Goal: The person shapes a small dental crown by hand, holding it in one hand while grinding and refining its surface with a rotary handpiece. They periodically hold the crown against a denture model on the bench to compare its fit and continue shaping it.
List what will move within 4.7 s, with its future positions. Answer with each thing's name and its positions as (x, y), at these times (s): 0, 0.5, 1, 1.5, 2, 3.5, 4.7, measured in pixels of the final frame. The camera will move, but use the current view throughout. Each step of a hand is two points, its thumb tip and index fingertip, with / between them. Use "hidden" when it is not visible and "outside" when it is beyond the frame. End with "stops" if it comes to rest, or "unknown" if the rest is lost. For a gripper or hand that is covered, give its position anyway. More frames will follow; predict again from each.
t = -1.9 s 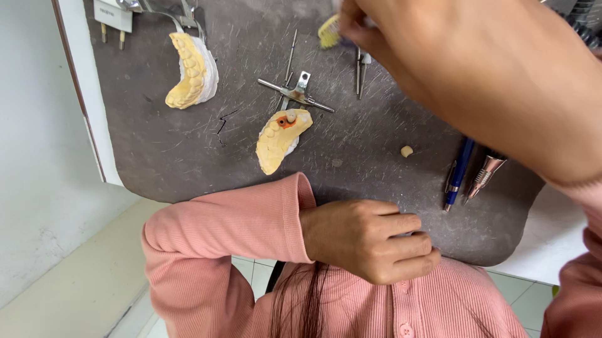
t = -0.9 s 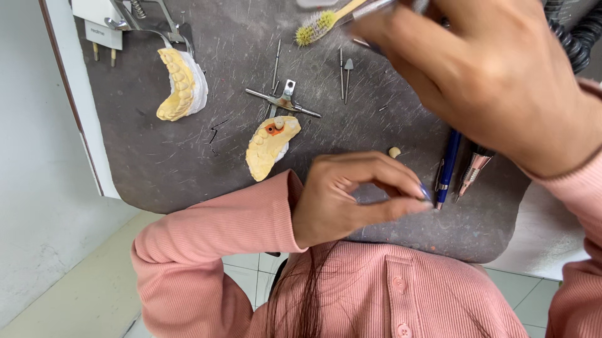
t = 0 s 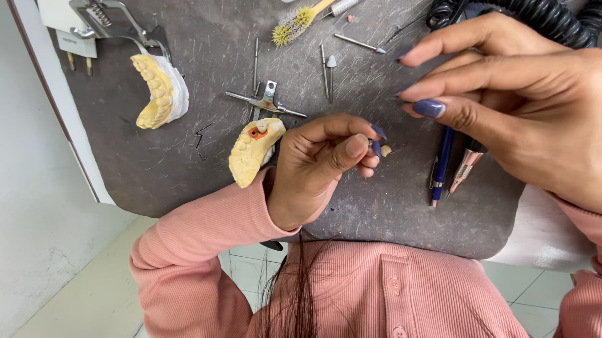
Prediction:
tiny metal implant abutment: (371, 144) (382, 161) (391, 174) (378, 174) (384, 172) hidden (399, 175)
left hand: (354, 148)/(365, 139) (367, 162)/(375, 148) (377, 172)/(351, 150) (367, 167)/(337, 148) (373, 169)/(340, 151) (370, 160)/(359, 131) (380, 188)/(366, 163)
right hand: (432, 99)/(419, 90) (444, 130)/(437, 118) (416, 162)/(402, 154) (433, 169)/(397, 156) (427, 177)/(392, 153) (427, 154)/(405, 138) (426, 169)/(405, 152)

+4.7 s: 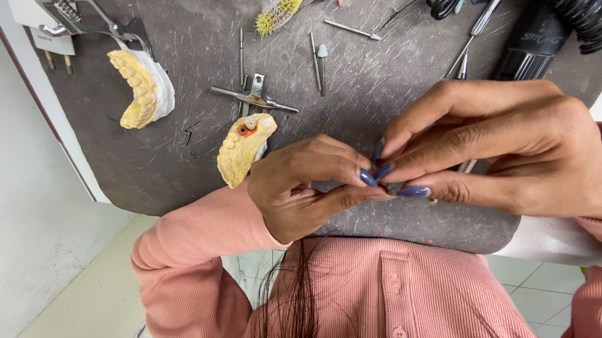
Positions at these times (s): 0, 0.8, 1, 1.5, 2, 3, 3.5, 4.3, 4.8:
left hand: (373, 201)/(357, 177) (380, 201)/(385, 189) (362, 211)/(382, 198) (370, 211)/(379, 200) (367, 201)/(385, 189) (369, 187)/(391, 182) (368, 185)/(391, 178) (386, 180)/(393, 160) (385, 170)/(397, 154)
right hand: (420, 185)/(397, 167) (413, 200)/(393, 192) (415, 206)/(392, 195) (418, 206)/(391, 188) (416, 200)/(392, 182) (425, 201)/(400, 176) (419, 195)/(401, 176) (425, 178)/(402, 163) (426, 167)/(401, 157)

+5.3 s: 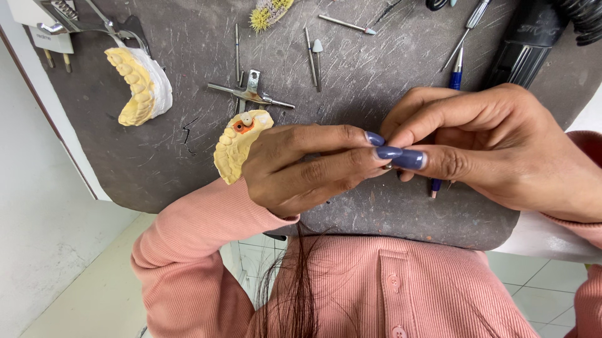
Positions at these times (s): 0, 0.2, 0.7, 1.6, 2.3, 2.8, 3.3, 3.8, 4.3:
small ivory dental crown: hidden hidden hidden (404, 114) (398, 133) (396, 139) (396, 141) (392, 142) (409, 115)
tiny metal implant abutment: (388, 167) (387, 166) (384, 159) (384, 136) (385, 147) hidden hidden hidden hidden
left hand: (368, 171)/(376, 159) (371, 170)/(371, 159) (371, 162)/(372, 149) (371, 140)/(372, 122) (368, 155)/(373, 143) (371, 151)/(369, 142) (368, 163)/(366, 152) (367, 161)/(360, 149) (373, 150)/(367, 138)
right hand: (414, 161)/(389, 152) (414, 160)/(388, 150) (415, 142)/(392, 133) (430, 121)/(414, 98) (425, 130)/(408, 115) (424, 140)/(405, 125) (426, 146)/(406, 127) (425, 140)/(403, 122) (438, 122)/(425, 99)

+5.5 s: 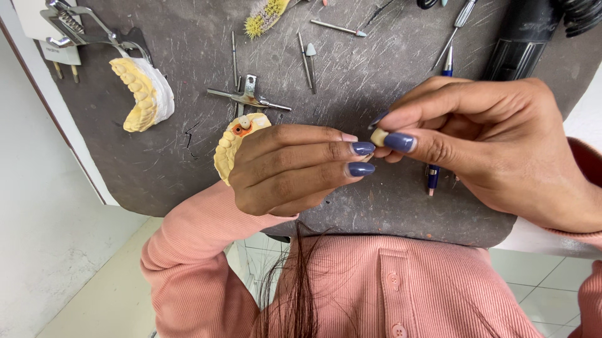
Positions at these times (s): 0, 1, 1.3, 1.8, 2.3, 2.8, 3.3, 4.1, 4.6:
small ivory dental crown: (379, 137) (383, 151) (383, 160) (381, 160) (383, 166) (385, 156) (388, 146) (386, 170) (388, 175)
tiny metal implant abutment: hidden hidden hidden hidden hidden hidden (380, 157) (377, 176) (378, 177)
left hand: (362, 167)/(347, 167) (365, 163)/(358, 155) (356, 178)/(360, 173) (350, 174)/(351, 169) (351, 185)/(366, 184) (364, 180)/(378, 176) (372, 171)/(371, 164) (346, 205)/(331, 193) (344, 193)/(318, 185)
right hand: (409, 140)/(388, 122) (411, 152)/(392, 136) (407, 154)/(387, 143) (401, 169)/(389, 147) (404, 171)/(401, 180) (409, 160)/(421, 159) (414, 147)/(396, 130) (412, 180)/(411, 165) (409, 181)/(410, 150)

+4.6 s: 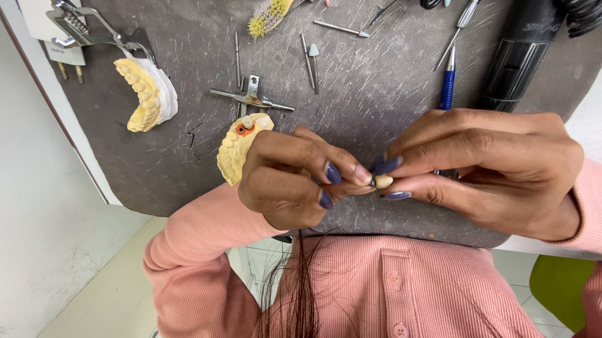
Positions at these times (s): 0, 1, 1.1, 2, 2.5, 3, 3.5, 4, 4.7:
small ivory dental crown: (383, 181) (384, 144) (386, 142) (383, 137) (382, 135) (386, 159) (391, 170) (386, 144) (386, 157)
tiny metal implant abutment: (373, 183) (373, 148) (374, 147) (374, 138) (380, 155) (387, 172) (383, 164) (380, 155) (380, 164)
left hand: (340, 198)/(314, 190) (355, 151)/(320, 129) (358, 152)/(318, 128) (358, 139)/(313, 132) (362, 136)/(318, 127) (380, 182)/(351, 154) (387, 190)/(384, 156) (372, 166)/(381, 132) (369, 167)/(378, 156)
right hand: (403, 187)/(404, 157) (407, 142)/(399, 121) (406, 143)/(400, 122) (407, 150)/(411, 129) (408, 143)/(425, 132) (422, 157)/(417, 135) (423, 160)/(419, 134) (428, 142)/(423, 122) (423, 164)/(411, 135)

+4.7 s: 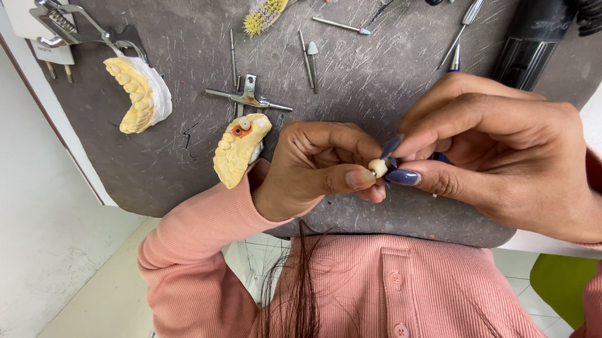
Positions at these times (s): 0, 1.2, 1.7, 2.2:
small ivory dental crown: (378, 167) (378, 153) (377, 157) (372, 157)
tiny metal implant abutment: (373, 174) (388, 162) (390, 164) (385, 159)
left hand: (361, 177)/(371, 165) (364, 162)/(367, 142) (362, 166)/(362, 154) (360, 161)/(352, 153)
right hand: (415, 175)/(403, 147) (400, 167)/(417, 137) (399, 165)/(412, 134) (406, 157)/(414, 130)

